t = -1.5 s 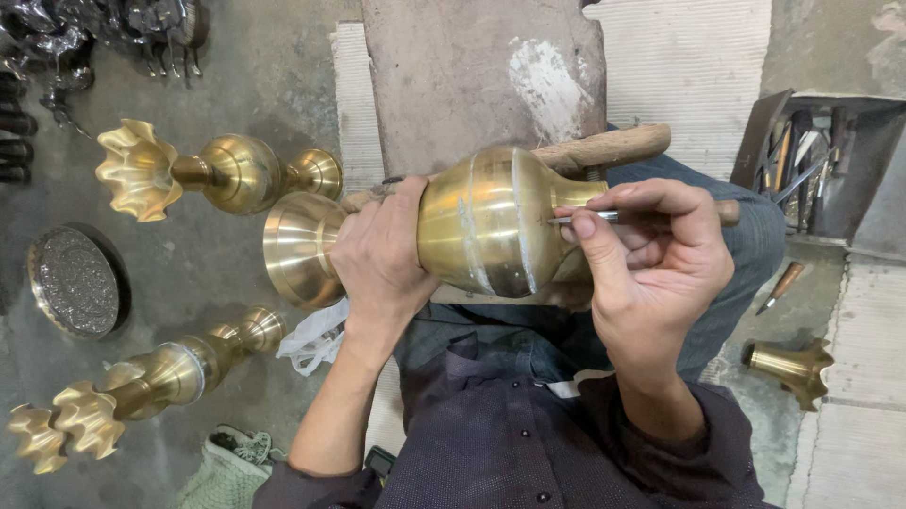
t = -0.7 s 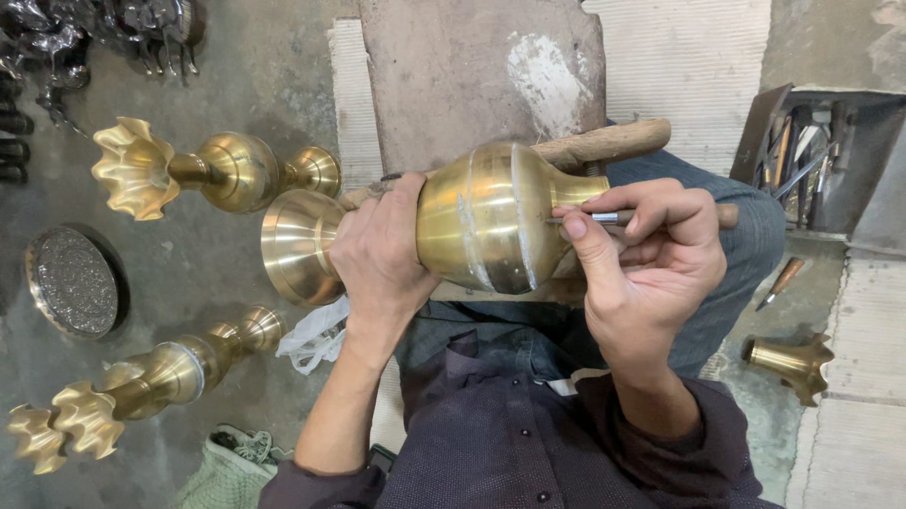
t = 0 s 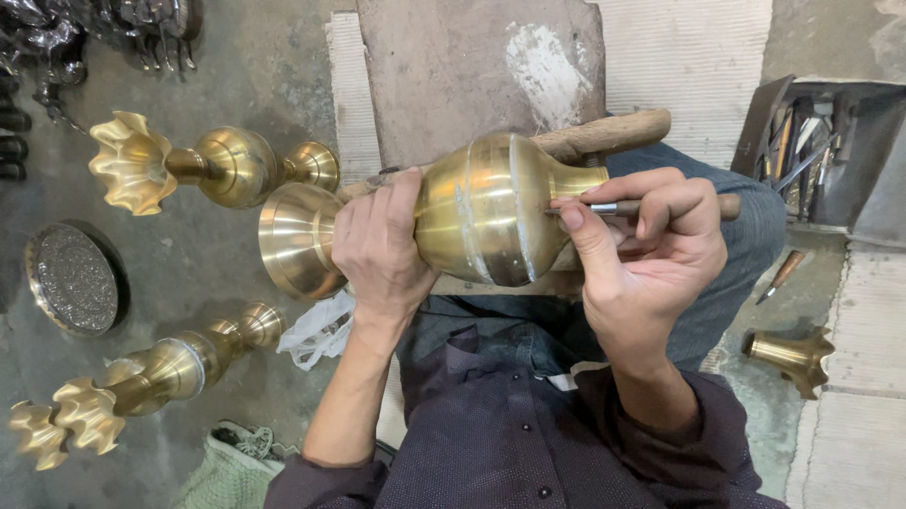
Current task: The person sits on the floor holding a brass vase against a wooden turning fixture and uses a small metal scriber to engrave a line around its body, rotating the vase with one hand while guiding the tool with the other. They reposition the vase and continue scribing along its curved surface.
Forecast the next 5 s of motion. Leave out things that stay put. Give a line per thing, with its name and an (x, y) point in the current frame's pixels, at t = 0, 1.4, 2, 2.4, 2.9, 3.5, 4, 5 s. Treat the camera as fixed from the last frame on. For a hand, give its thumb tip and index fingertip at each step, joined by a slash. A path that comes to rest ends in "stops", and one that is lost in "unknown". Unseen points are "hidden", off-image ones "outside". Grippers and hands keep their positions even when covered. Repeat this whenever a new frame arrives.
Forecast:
left hand: (439, 204)/(410, 163) (422, 205)/(415, 169) (448, 229)/(422, 174) (438, 204)/(418, 172) (441, 237)/(424, 173) (446, 217)/(420, 170) stops
right hand: (569, 204)/(630, 229) (565, 203)/(629, 236) (565, 203)/(627, 236) (566, 208)/(632, 244) (564, 210)/(628, 249) (565, 215)/(627, 257) (563, 214)/(626, 254) (557, 209)/(621, 248)

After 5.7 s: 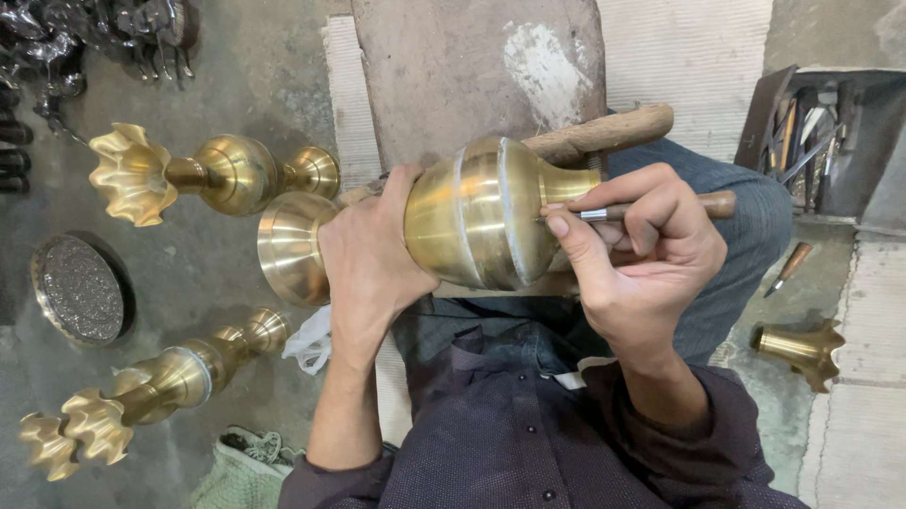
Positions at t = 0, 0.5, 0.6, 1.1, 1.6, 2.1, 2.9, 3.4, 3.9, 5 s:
wooden-handled metal scriber: (636, 211) (636, 212) (635, 214) (628, 217) (625, 216) (622, 218) stops
left hand: (429, 252)/(421, 177) (440, 227)/(419, 180) (439, 235)/(419, 177) (439, 209)/(415, 184) (432, 233)/(407, 172) (433, 242)/(414, 182) (424, 255)/(412, 186) (451, 219)/(412, 176) (453, 221)/(398, 165) (445, 234)/(405, 168)
right hand: (560, 211)/(628, 256) (559, 213)/(627, 258) (560, 214)/(627, 262) (556, 219)/(622, 255) (550, 217)/(620, 263) (551, 226)/(617, 263) (542, 220)/(612, 264) stops

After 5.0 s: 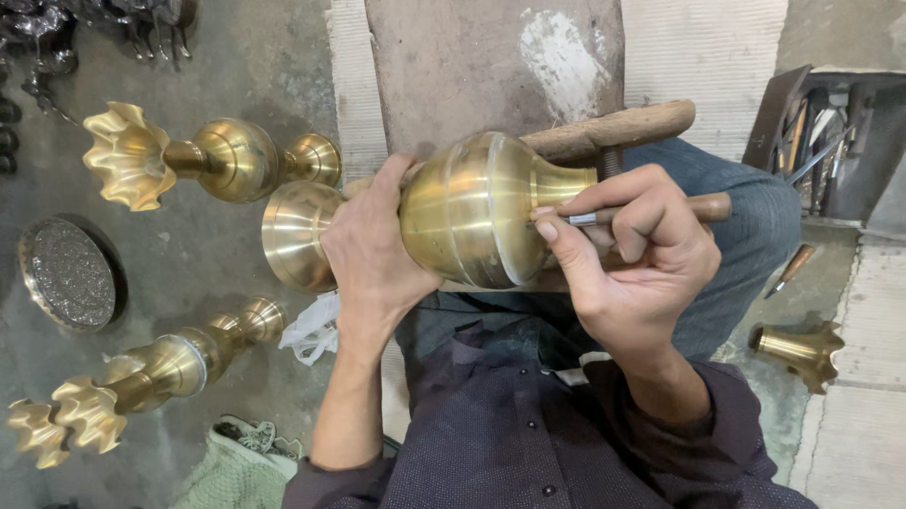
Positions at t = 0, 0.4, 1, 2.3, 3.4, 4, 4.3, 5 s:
wooden-handled metal scriber: (628, 215) (631, 215) (630, 218) (628, 217) (628, 215) (629, 215) (632, 213) (768, 246)
right hand: (550, 215)/(622, 256) (552, 214)/(623, 260) (548, 218)/(618, 262) (547, 214)/(616, 261) (544, 212)/(619, 262) (547, 212)/(617, 259) (548, 214)/(618, 257) (704, 235)/(754, 275)

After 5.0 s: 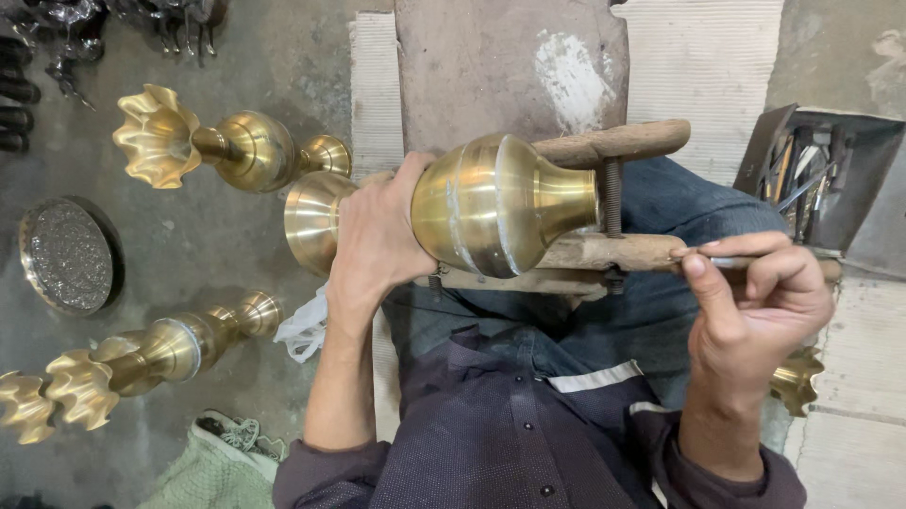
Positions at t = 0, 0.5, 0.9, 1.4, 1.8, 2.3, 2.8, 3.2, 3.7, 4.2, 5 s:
brass vase with silver seams and no fluted top: (444, 211) (446, 202) (456, 198) (465, 199) (471, 199) (465, 205) (461, 209) stops
wooden-handled metal scriber: (753, 264) (582, 289) (592, 277) (671, 218) (655, 191) (651, 202) (640, 210) (636, 212) stops
left hand: (447, 229)/(437, 165) (446, 221)/(446, 159) (465, 221)/(448, 161) (446, 227)/(433, 134) (463, 214)/(448, 150) (456, 222)/(445, 158) (451, 222)/(441, 162) (453, 217)/(439, 161) stops
right hand: (694, 252)/(740, 292) (556, 316)/(543, 231) (554, 298)/(562, 205) (603, 222)/(683, 154) (586, 188)/(664, 135) (580, 201)/(625, 189) (569, 205)/(607, 218) (564, 210)/(614, 230) (567, 219)/(625, 258) (563, 214)/(621, 257) (563, 210)/(609, 258)

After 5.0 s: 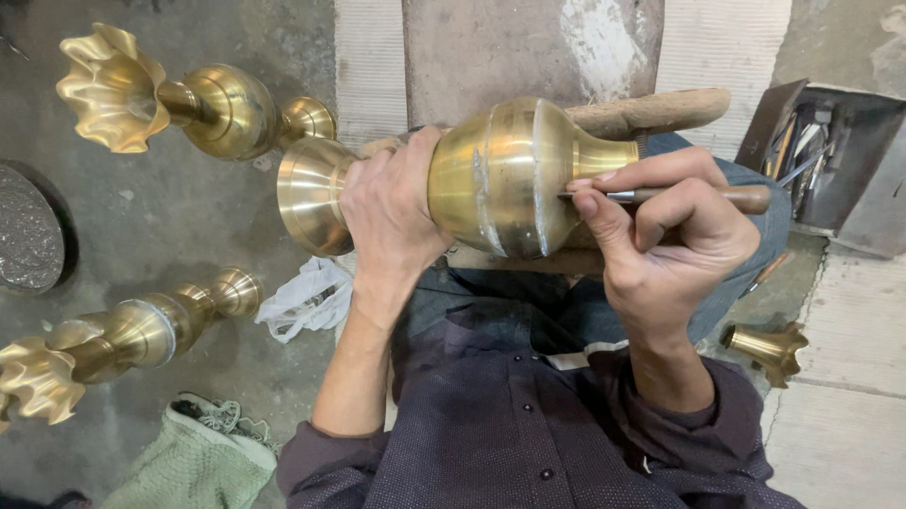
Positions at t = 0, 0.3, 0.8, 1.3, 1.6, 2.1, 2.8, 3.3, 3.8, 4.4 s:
left hand: (456, 184)/(441, 132) (461, 191)/(441, 135) (487, 180)/(437, 120) (469, 184)/(446, 130) (468, 195)/(446, 134) (464, 185)/(446, 118) (471, 196)/(447, 121) (478, 185)/(449, 125) (476, 179)/(435, 111) (463, 199)/(448, 134)

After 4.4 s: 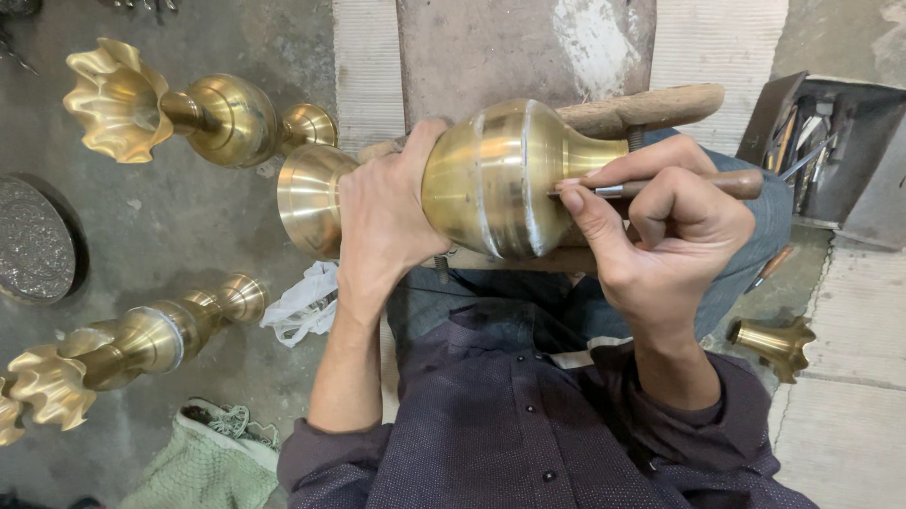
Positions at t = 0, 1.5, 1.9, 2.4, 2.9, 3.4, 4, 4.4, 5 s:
left hand: (463, 200)/(446, 136) (464, 194)/(444, 133) (461, 174)/(428, 110) (470, 202)/(445, 138) (467, 180)/(440, 131) (469, 180)/(434, 118) (465, 188)/(440, 131) (476, 177)/(433, 124) (463, 178)/(431, 118)

